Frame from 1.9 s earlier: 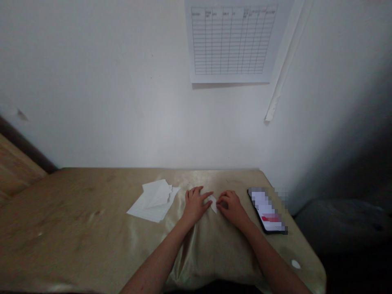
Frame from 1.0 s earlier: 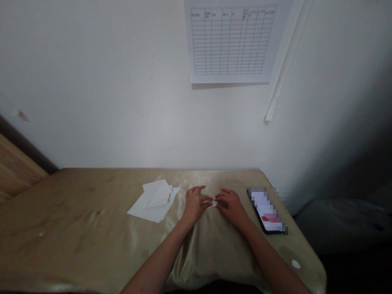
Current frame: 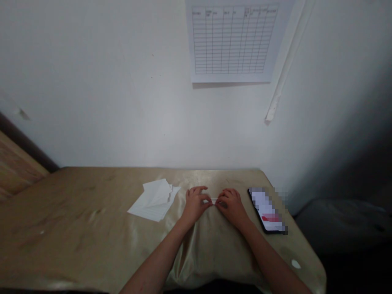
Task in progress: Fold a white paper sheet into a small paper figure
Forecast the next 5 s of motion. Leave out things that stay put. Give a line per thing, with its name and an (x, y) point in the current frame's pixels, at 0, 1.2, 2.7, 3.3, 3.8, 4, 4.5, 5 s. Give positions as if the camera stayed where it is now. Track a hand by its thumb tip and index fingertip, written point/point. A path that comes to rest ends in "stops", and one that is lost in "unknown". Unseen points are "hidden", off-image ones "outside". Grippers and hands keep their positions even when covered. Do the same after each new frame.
right hand: (217, 204)/(215, 204) (217, 200)/(218, 202) (220, 202)/(215, 199) (217, 201)/(216, 199) (217, 201)/(216, 199) (219, 202)/(216, 198) (222, 202)/(215, 197) (226, 203)/(214, 198)

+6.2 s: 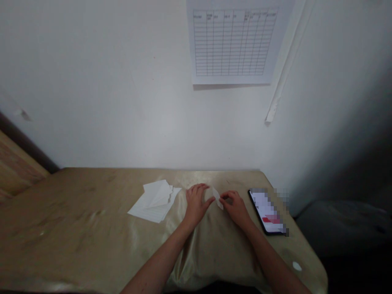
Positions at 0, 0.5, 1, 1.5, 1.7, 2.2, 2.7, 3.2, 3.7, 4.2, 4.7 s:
left hand: (213, 198)/(211, 188) (211, 199)/(214, 198) (212, 199)/(214, 198) (212, 200)/(213, 197) (212, 199)/(214, 198) stops

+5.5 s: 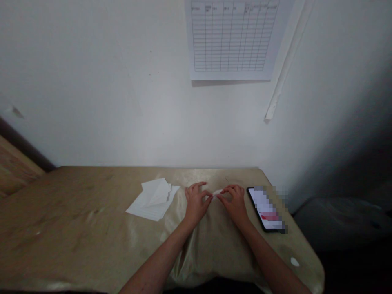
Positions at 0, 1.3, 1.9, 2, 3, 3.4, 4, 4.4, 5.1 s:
right hand: (218, 195)/(221, 193) (217, 198)/(217, 199) (222, 197)/(221, 200) (222, 198)/(222, 200) (219, 198)/(218, 197) (218, 199)/(219, 201) (222, 199)/(221, 200) (222, 197)/(225, 201) (223, 197)/(220, 192)

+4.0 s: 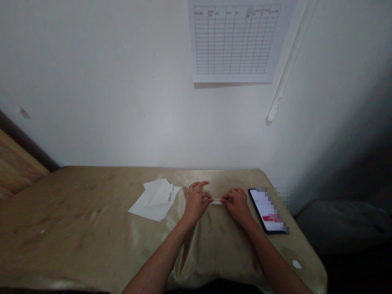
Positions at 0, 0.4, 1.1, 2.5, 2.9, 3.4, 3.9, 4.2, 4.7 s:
right hand: (223, 200)/(222, 201) (223, 198)/(226, 202) (224, 198)/(221, 193) (217, 201)/(220, 204) (218, 200)/(217, 202) (218, 199)/(218, 203) (220, 200)/(221, 203) (218, 199)/(218, 202) (219, 198)/(218, 199)

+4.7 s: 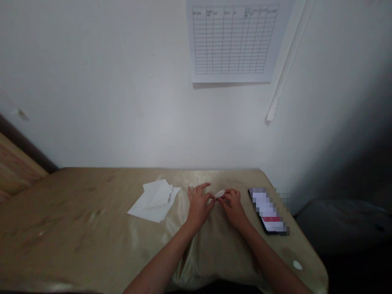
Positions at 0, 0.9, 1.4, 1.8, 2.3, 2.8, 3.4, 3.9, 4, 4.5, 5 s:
right hand: (219, 198)/(218, 200) (219, 199)/(219, 200) (218, 199)/(220, 201) (220, 200)/(221, 202) (221, 202)/(222, 204) (224, 200)/(225, 203) (229, 196)/(227, 197) (220, 201)/(220, 202) (220, 201)/(221, 202) (218, 204)/(218, 202) (220, 199)/(221, 200)

